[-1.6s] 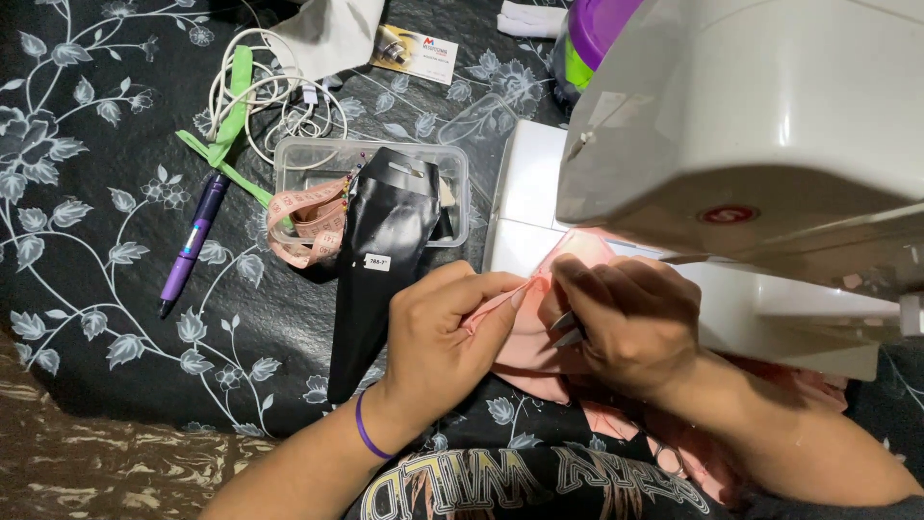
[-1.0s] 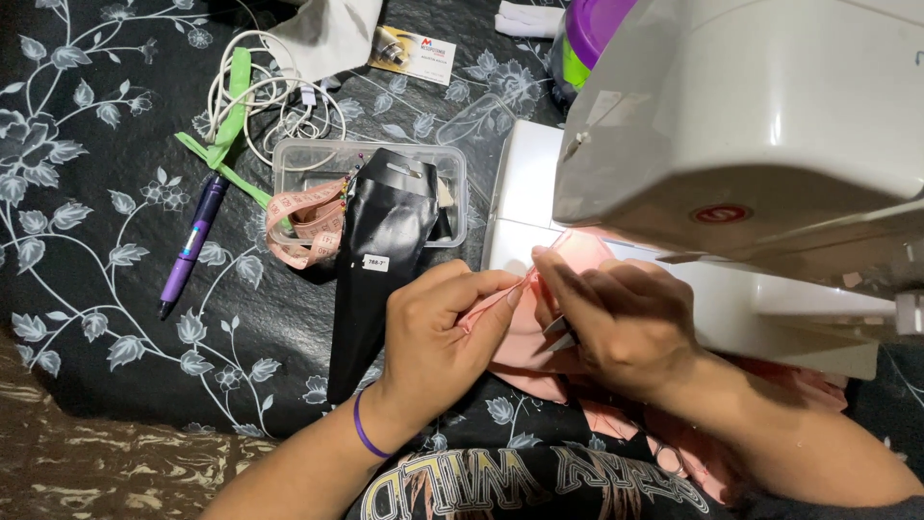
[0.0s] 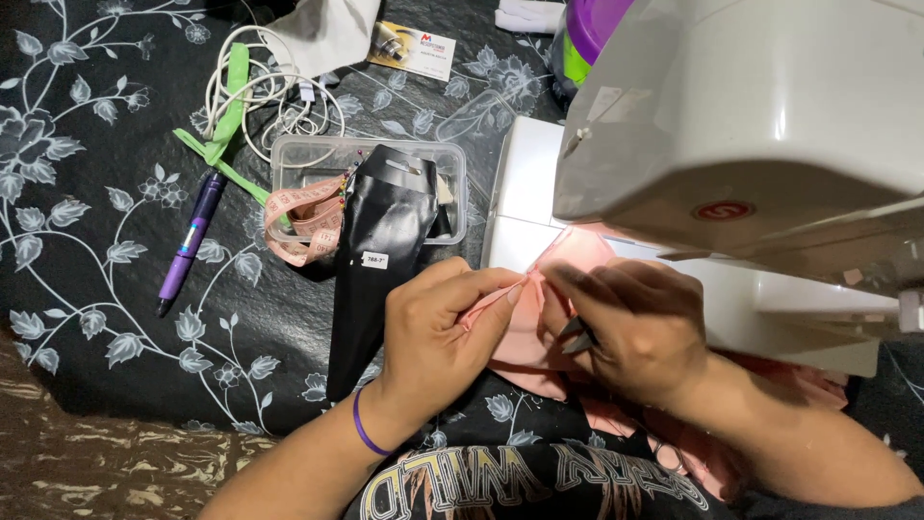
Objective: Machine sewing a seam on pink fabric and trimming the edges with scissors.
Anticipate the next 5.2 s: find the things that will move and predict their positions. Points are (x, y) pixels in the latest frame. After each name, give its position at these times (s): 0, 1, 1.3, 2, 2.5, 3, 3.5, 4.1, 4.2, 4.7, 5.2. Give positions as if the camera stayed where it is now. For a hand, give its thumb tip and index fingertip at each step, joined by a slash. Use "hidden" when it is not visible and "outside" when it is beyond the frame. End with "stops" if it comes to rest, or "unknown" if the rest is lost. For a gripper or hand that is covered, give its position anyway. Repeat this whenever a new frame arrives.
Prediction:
pink fabric piece: (525, 318) (533, 316) (534, 315) (529, 318) (536, 312) (529, 305) (537, 311) (512, 338) (516, 339) (528, 350) (521, 349)
yellow-handled thread snips: (576, 337) (578, 336) (577, 321) (558, 324) (580, 318) (590, 357) (605, 402) (555, 369) (564, 357) (664, 380) (726, 450)
left hand: (515, 291)/(519, 279) (513, 293)/(519, 287) (512, 289)/(525, 282) (512, 290)/(521, 283) (509, 289)/(517, 282) (499, 284)/(504, 280) (485, 303)/(489, 292) (493, 325)/(504, 308) (493, 323)/(513, 306) (460, 304)/(497, 306) (340, 354)/(320, 297)
right hand: (538, 353)/(554, 261) (547, 339)/(561, 261) (548, 326)/(560, 248) (570, 290)/(550, 257) (548, 295)/(573, 265) (546, 309)/(571, 323) (568, 378)/(551, 348) (520, 377)/(513, 295) (536, 327)/(519, 287) (627, 380)/(611, 314) (727, 470)/(704, 417)

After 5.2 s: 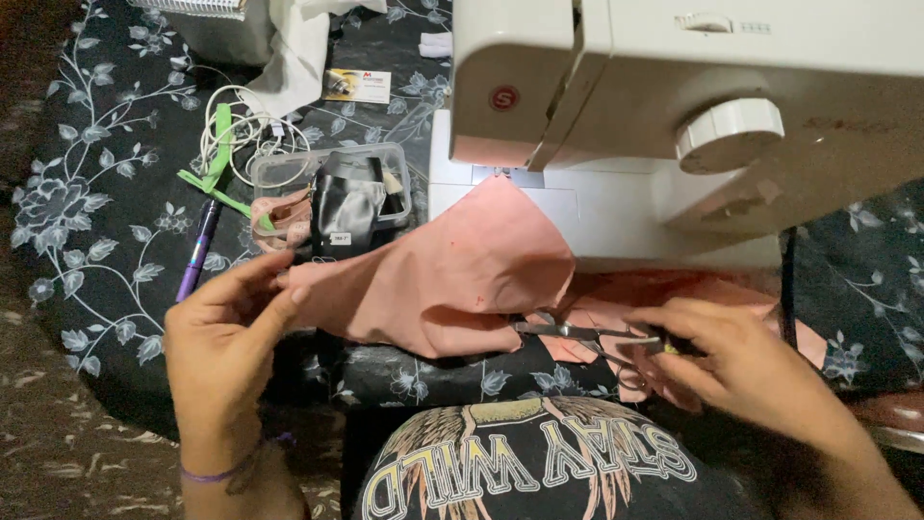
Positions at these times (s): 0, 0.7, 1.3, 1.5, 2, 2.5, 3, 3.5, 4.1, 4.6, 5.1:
pink fabric piece: (455, 277) (444, 291) (501, 282) (501, 280) (506, 282) (509, 291) (514, 291) (516, 293) (520, 299) (504, 286) (493, 280)
yellow-handled thread snips: (653, 341) (600, 338) (603, 336) (605, 339) (612, 348) (620, 359) (586, 351) (622, 422) (646, 381) (542, 344) (525, 334)
left hand: (305, 292)/(286, 254) (322, 295)/(318, 261) (535, 383)/(541, 373) (557, 413)/(542, 375) (549, 396)/(547, 393) (520, 417)/(531, 401) (532, 419)/(538, 404) (531, 419)/(539, 402) (535, 407)/(539, 403) (478, 381)/(479, 389) (439, 347)/(425, 350)
right hand: (655, 356)/(632, 320) (616, 353)/(600, 321) (616, 343)/(600, 315) (612, 337)/(602, 302) (609, 328)/(618, 315) (565, 389)/(569, 352) (544, 357)/(538, 368) (585, 413)/(578, 428) (593, 380)/(575, 367) (545, 328)/(506, 324) (491, 331)/(484, 318)

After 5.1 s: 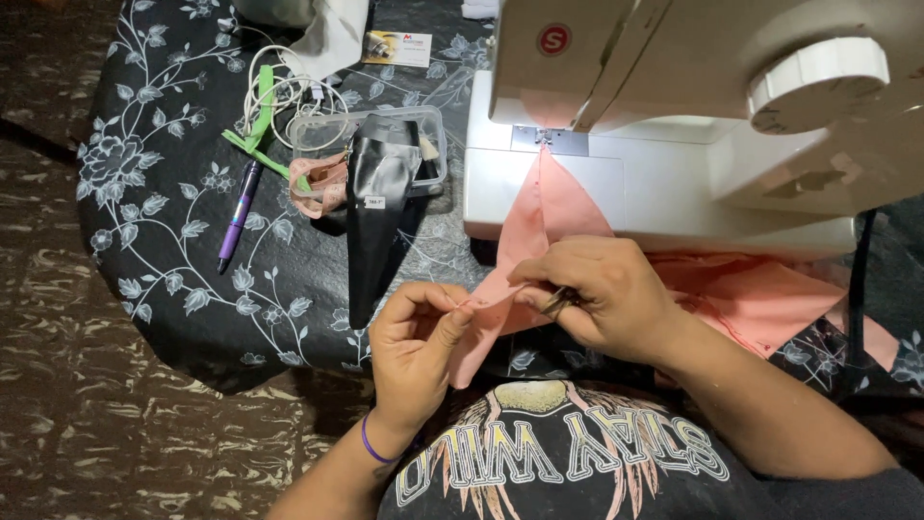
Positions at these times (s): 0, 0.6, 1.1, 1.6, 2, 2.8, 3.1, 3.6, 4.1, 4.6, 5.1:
pink fabric piece: (527, 243) (529, 242) (538, 250) (539, 248) (543, 249) (533, 252) (530, 244) (526, 240) (442, 209) (416, 192) (422, 172)
yellow-handled thread snips: (557, 300) (569, 344) (582, 381) (602, 320) (602, 328) (571, 308) (565, 299) (601, 308) (619, 298) (641, 290) (641, 290)
left hand: (468, 308)/(453, 311) (504, 322)/(468, 314) (517, 334)/(495, 356) (528, 341)/(527, 338) (521, 332)/(529, 331) (474, 298)/(477, 295) (464, 281)/(466, 283) (422, 263)/(416, 261) (324, 114)/(313, 87) (575, 259)/(533, 149) (574, 255)/(550, 143)
right hand: (522, 295)/(515, 282) (512, 336)/(504, 306) (542, 342)/(526, 331) (552, 327)/(549, 338) (553, 339)/(549, 349) (537, 294)/(527, 296) (512, 279)/(515, 291) (549, 286)/(543, 275) (615, 309)/(619, 283) (604, 144)/(609, 137) (640, 170)/(635, 151)

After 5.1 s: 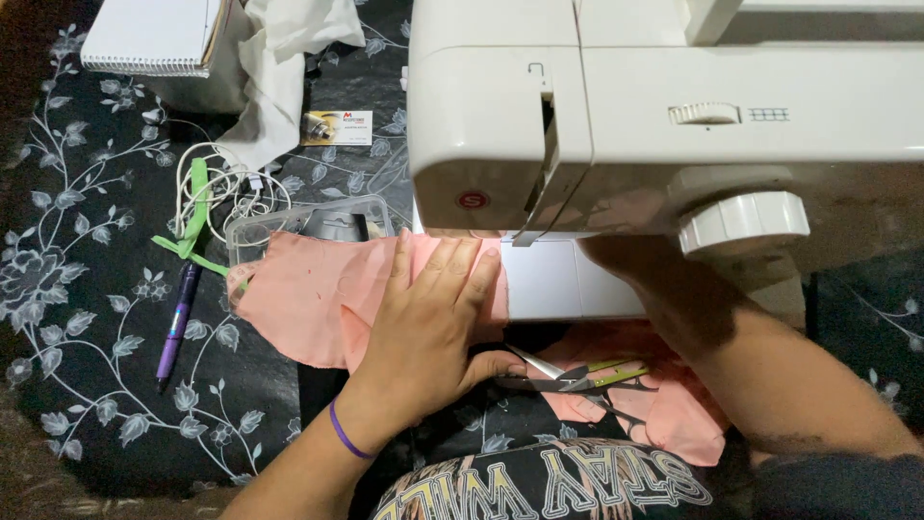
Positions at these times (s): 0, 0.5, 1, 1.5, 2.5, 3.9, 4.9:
pink fabric piece: (361, 298) (359, 301) (368, 306) (364, 308) (361, 303) (342, 298) (341, 295)
left hand: (529, 367)/(493, 253) (510, 280)/(489, 253) (486, 263)/(472, 271) (455, 264)/(448, 269) (476, 272)/(479, 271) (492, 302)/(484, 261) (490, 298)/(482, 257)
right hand: (592, 234)/(585, 216) (567, 242)/(537, 218) (574, 225)/(540, 206) (576, 213)/(541, 198) (574, 198)/(542, 192) (526, 211)/(523, 217) (550, 227)/(559, 207)

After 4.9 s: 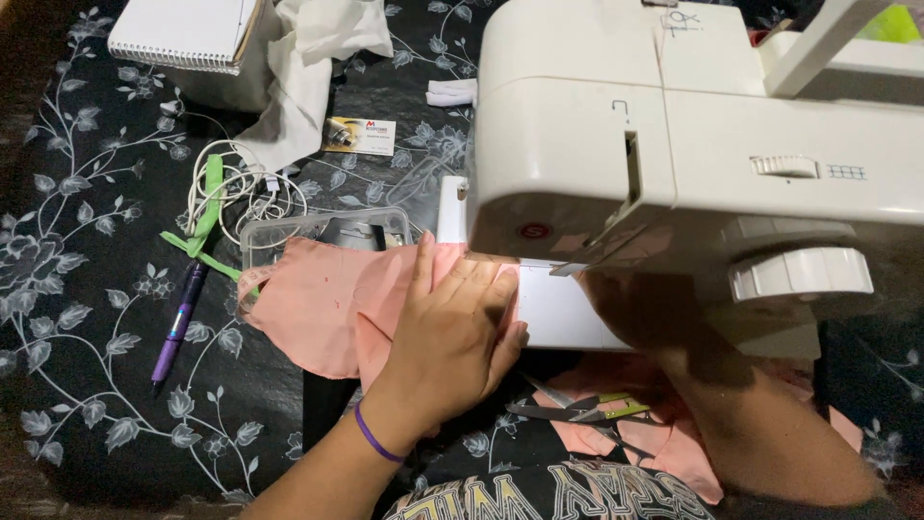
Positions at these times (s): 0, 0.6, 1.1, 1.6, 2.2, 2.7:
right hand: (577, 249)/(587, 230) (591, 343)/(583, 308) (590, 467)/(584, 433) (564, 465)/(562, 440) stops

